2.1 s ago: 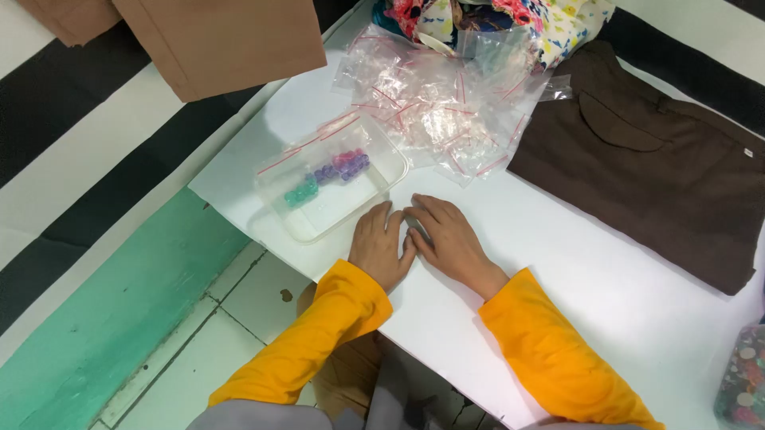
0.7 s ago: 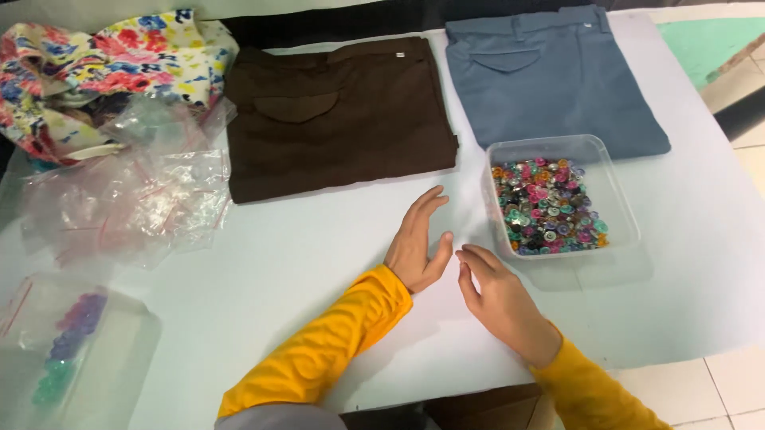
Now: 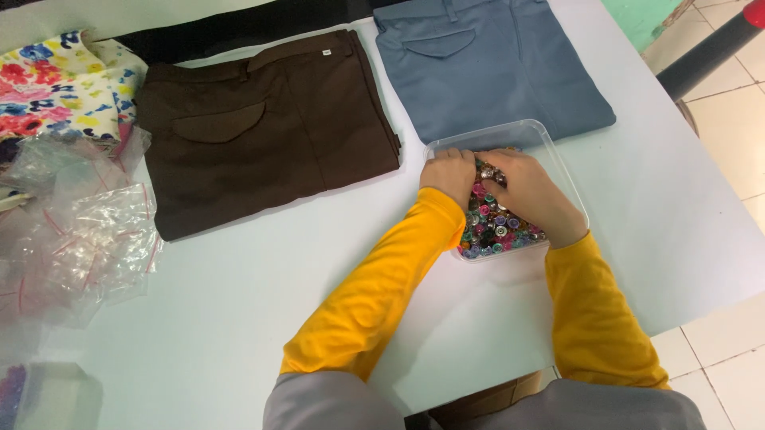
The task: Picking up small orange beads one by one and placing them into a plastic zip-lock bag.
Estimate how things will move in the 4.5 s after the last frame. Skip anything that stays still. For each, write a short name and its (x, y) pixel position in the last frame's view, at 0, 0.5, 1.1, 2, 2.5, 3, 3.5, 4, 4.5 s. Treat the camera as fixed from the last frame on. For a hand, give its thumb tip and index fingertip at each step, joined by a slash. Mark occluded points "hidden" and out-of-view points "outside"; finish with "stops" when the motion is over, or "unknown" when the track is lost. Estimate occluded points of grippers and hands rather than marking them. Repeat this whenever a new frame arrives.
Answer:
small orange bead: hidden hidden hidden (477, 182) hidden hidden hidden hidden (312, 244)
small orange bead: hidden hidden hidden hidden (507, 171) (501, 159) (329, 244) (336, 236) (335, 238)
left hand: (458, 173)/(459, 163) (473, 181)/(476, 169) (480, 184)/(479, 170) (489, 182)/(490, 173) (466, 177)/(480, 160) (369, 204)/(367, 197) (307, 249)/(311, 238) (314, 248)/(317, 234) (314, 252)/(312, 231)
right hand: (481, 182)/(471, 158) (500, 179)/(488, 166) (500, 170)/(489, 159) (499, 170)/(500, 158) (498, 179)/(511, 151) (503, 161)/(505, 157) (325, 249)/(323, 243) (332, 240)/(329, 231) (329, 247)/(324, 228)

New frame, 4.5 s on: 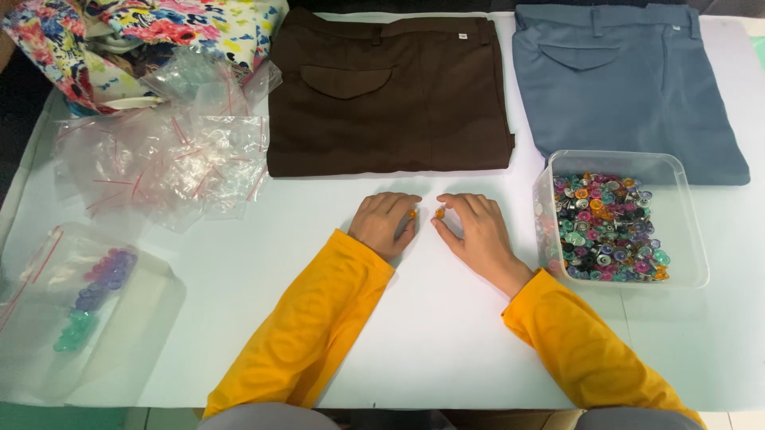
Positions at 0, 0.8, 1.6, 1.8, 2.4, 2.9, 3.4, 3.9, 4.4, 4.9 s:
small orange bead: (412, 214) (394, 209) stops
small orange bead: (440, 214) (418, 209) stops
small orange bead: hidden hidden hidden hidden hidden hidden (596, 192) (470, 203) (360, 211) (359, 212)
small orange bead: hidden hidden (620, 192) (635, 186) (636, 176) (634, 177) (631, 189) (498, 198) (389, 205) (379, 211)
left hand: (412, 221)/(417, 201) (601, 203)/(632, 177) (581, 190)/(593, 170) (597, 185)/(605, 164) (608, 195)/(622, 170) (604, 200)/(613, 193) (596, 195)/(612, 186) (467, 204)/(474, 197) (363, 216)/(366, 206) (364, 217)/(368, 210)
right hand: (435, 220)/(439, 201) (574, 219)/(567, 180) (611, 192)/(605, 176) (621, 183)/(616, 166) (637, 180)/(625, 169) (632, 182)/(621, 173) (641, 196)/(624, 172) (495, 236)/(503, 225) (385, 209)/(381, 193) (376, 214)/(371, 201)

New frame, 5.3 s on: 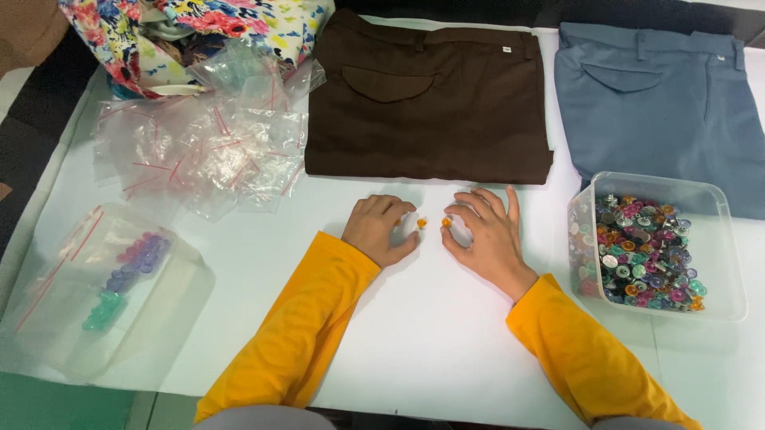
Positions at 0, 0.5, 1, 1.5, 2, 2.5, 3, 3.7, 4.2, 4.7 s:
small orange bead: (442, 223) (469, 224) (478, 224) stops
small orange bead: hidden hidden hidden hidden hidden hidden hidden (621, 220) (528, 236) (449, 249)
small orange bead: hidden hidden hidden hidden hidden hidden (668, 225) hidden hidden (478, 244)
left hand: (414, 236)/(412, 211) (418, 233)/(419, 210) (397, 226)/(404, 210) (478, 283)/(491, 270) (596, 256)/(617, 217) (596, 232)/(588, 239) (624, 224)/(653, 215) (628, 230)/(627, 220) (557, 247)/(566, 242) (452, 254)/(446, 245)
right hand: (443, 228)/(449, 212) (460, 229)/(460, 217) (473, 229)/(472, 218) (572, 234)/(587, 225) (617, 248)/(634, 213) (650, 243)/(640, 227) (693, 231)/(678, 212) (651, 238)/(651, 229) (577, 280)/(578, 272) (485, 247)/(481, 241)

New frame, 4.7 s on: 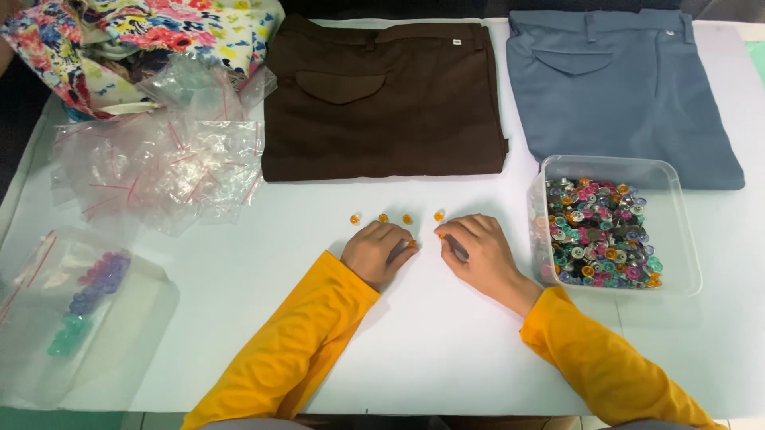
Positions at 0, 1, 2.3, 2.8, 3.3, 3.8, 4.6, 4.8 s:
small orange bead: hidden hidden hidden hidden (597, 205) (482, 235) (357, 239) (353, 236)
small orange bead: hidden hidden hidden (604, 204) (622, 188) (524, 255) (384, 238) (385, 236)
left hand: (414, 248)/(409, 240) (455, 270)/(469, 262) (586, 201)/(605, 178) (578, 204)/(600, 173) (595, 208)/(623, 181) (484, 239)/(506, 216) (355, 245)/(360, 236) (353, 244)/(358, 229)
right hand: (443, 239)/(438, 233) (536, 240)/(535, 240) (628, 193)/(616, 179) (613, 212)/(602, 191) (636, 193)/(624, 178) (525, 260)/(522, 248) (383, 240)/(381, 238) (383, 239)/(380, 234)

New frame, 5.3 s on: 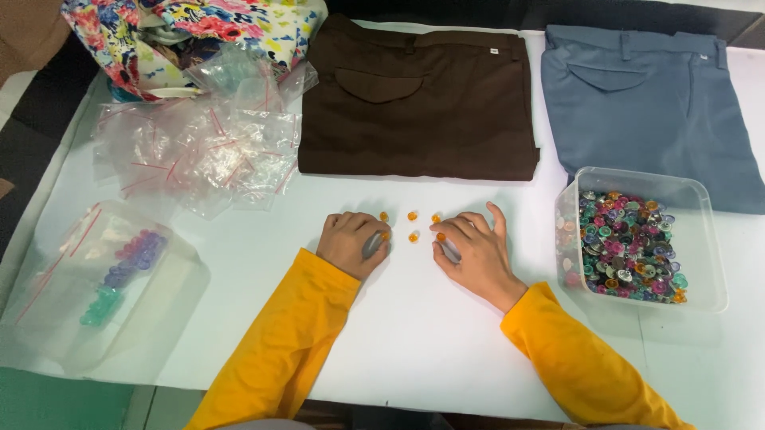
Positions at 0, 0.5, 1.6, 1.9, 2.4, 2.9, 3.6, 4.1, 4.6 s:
left hand: (385, 244)/(385, 229) (382, 238)/(388, 217) (580, 242)/(593, 200) (586, 226)/(587, 223) (600, 235)/(612, 215) (613, 249)/(623, 220) (599, 240)/(605, 240) (626, 219)/(647, 208) (590, 236)/(601, 230)
right hand: (436, 241)/(434, 230) (445, 245)/(443, 232) (591, 257)/(603, 214) (626, 242)/(616, 219) (658, 235)/(643, 214) (670, 245)/(672, 205) (653, 242)/(644, 226) (694, 227)/(664, 207) (670, 227)/(663, 210)

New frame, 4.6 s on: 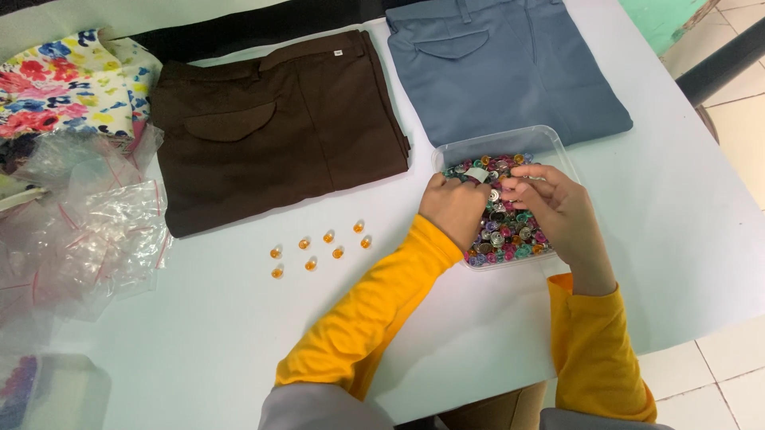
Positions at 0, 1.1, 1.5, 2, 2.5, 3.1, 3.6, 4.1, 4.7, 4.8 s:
small orange bead: hidden (451, 211) (440, 215) hidden hidden (310, 252) (192, 302) (210, 295) stops
small orange bead: hidden hidden hidden hidden hidden (393, 277) (268, 277) (237, 261) stops
left hand: (473, 209)/(480, 200) (460, 216)/(467, 204) (444, 224)/(452, 197) (479, 229)/(483, 218) (483, 214)/(487, 195) (331, 249)/(333, 244) (216, 301)/(207, 291) (233, 294)/(228, 283) stops
right hand: (517, 187)/(510, 171) (485, 216)/(482, 194) (489, 216)/(473, 202) (500, 244)/(495, 219) (506, 220)/(499, 194) (383, 294)/(371, 287) (258, 284)/(251, 281) (222, 268)/(216, 263) (250, 287)/(254, 277) (253, 285)/(257, 275)

